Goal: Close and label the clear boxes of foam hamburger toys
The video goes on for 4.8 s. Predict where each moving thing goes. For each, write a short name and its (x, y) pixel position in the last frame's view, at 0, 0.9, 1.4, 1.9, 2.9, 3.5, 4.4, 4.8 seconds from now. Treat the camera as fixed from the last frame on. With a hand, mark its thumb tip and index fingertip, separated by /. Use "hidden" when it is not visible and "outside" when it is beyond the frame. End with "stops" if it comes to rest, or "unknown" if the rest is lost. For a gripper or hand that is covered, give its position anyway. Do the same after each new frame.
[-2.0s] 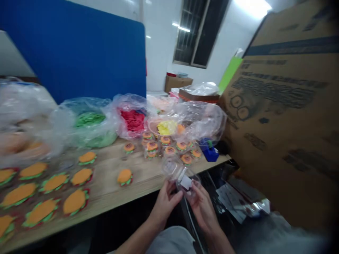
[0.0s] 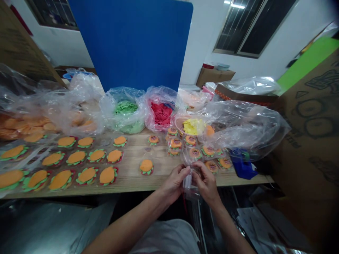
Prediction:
foam hamburger toy: (146, 167) (146, 167) (146, 167) (146, 167) (157, 161) (146, 161) (154, 141) (161, 152)
clear plastic clamshell box: (146, 166) (146, 166) (146, 166) (146, 166) (157, 160) (146, 160) (149, 135) (141, 140)
clear plastic clamshell box: (187, 176) (160, 189) (144, 196) (121, 190) (141, 171) (142, 171) (145, 171) (145, 171)
clear plastic clamshell box: (193, 181) (290, 173) hidden hidden hidden hidden hidden hidden
right hand: (194, 172)/(192, 167) (296, 167)/(296, 169) unknown

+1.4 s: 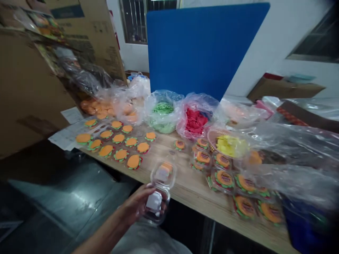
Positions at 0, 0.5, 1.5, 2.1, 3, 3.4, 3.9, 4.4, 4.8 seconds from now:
foam hamburger toy: (165, 171) (165, 171) (179, 167) (168, 163) (181, 146) (185, 160) (179, 170) (177, 172) (175, 172)
clear plastic clamshell box: (168, 167) (168, 167) (177, 166) (166, 161) (179, 138) (169, 140) (164, 143) stops
clear plastic clamshell box: (157, 196) (140, 179) (160, 170) (162, 171) (165, 172) (165, 172) (161, 171) (159, 172) (169, 168)
left hand: (158, 188)/(165, 183) (142, 176)/(145, 169) (160, 166)/(157, 155) (158, 155)/(169, 157) (185, 138)/(176, 134) (167, 132)/(168, 135) (159, 170)/(156, 169) (165, 163)/(168, 169) (175, 163)/(170, 161)

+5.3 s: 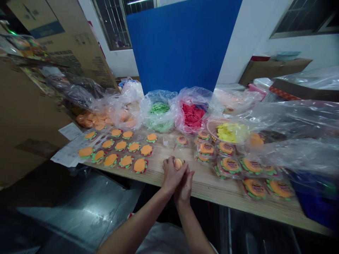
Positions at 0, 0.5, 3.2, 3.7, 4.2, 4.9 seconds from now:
foam hamburger toy: (178, 164) (174, 160) (168, 169) (168, 175) (174, 178) (162, 177)
clear plastic clamshell box: (177, 163) (172, 158) (167, 166) (166, 174) (169, 177) (153, 178)
right hand: (193, 171)/(184, 160) (166, 171)/(174, 156) unknown

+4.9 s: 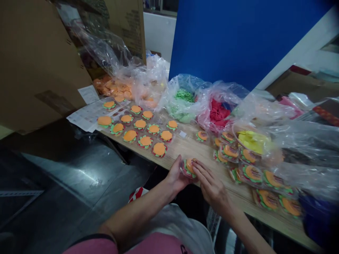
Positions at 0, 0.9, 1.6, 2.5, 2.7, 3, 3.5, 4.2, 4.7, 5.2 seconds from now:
foam hamburger toy: (190, 167) (203, 174) hidden (201, 161) (201, 161) (201, 162) (204, 170) (202, 172) (204, 176) (203, 190)
clear plastic clamshell box: (189, 168) (203, 174) (204, 182) (201, 161) (201, 161) (201, 162) (204, 170) (203, 173) (204, 176) (203, 190)
printed label sticker: hidden (205, 175) hidden (203, 162) (203, 162) (201, 161) (205, 171) (202, 169) hidden hidden
left hand: (181, 155)/(194, 161) (207, 179)/(206, 172) unknown
right hand: (203, 181)/(193, 168) (213, 166)/(212, 171) (210, 166)/(208, 171) (201, 174)/(203, 183) (201, 175)/(204, 183) (201, 176)/(202, 185) (216, 170)/(216, 176) (213, 174)/(211, 161) (206, 184)/(206, 171) (216, 187)/(214, 190)

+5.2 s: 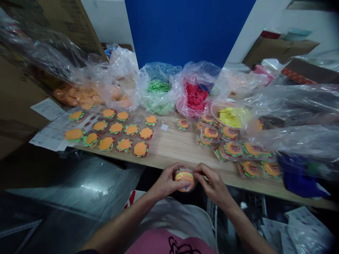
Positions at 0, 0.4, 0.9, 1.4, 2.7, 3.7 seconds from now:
foam hamburger toy: (184, 180) (186, 186) (181, 203) (178, 214) (209, 181) (216, 183)
clear plastic clamshell box: (184, 180) (186, 187) (181, 205) (179, 215) (209, 182) (216, 183)
left hand: (190, 185)/(186, 170) (191, 191)/(193, 180) (188, 208)/(187, 198) (178, 202)/(175, 207) (208, 173)/(207, 170) (211, 190)/(216, 183)
right hand: (196, 174)/(194, 177) (189, 176)/(187, 178) (185, 190)/(184, 194) (186, 202)/(183, 204) (217, 196)/(219, 175) (219, 190)/(216, 189)

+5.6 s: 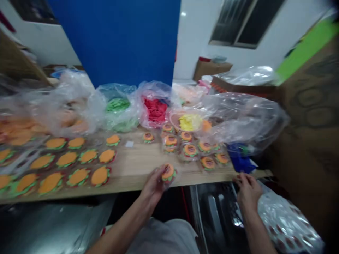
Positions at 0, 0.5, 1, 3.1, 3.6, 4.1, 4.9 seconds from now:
foam hamburger toy: (168, 173) (156, 172) (142, 174) hidden hidden (147, 133) (147, 133)
clear plastic clamshell box: (168, 174) (155, 173) (141, 175) hidden hidden (146, 133) (146, 133)
printed label sticker: (168, 171) (157, 171) (143, 172) hidden hidden hidden hidden
left hand: (166, 168)/(166, 167) (154, 168)/(153, 166) (141, 166)/(142, 166) unknown

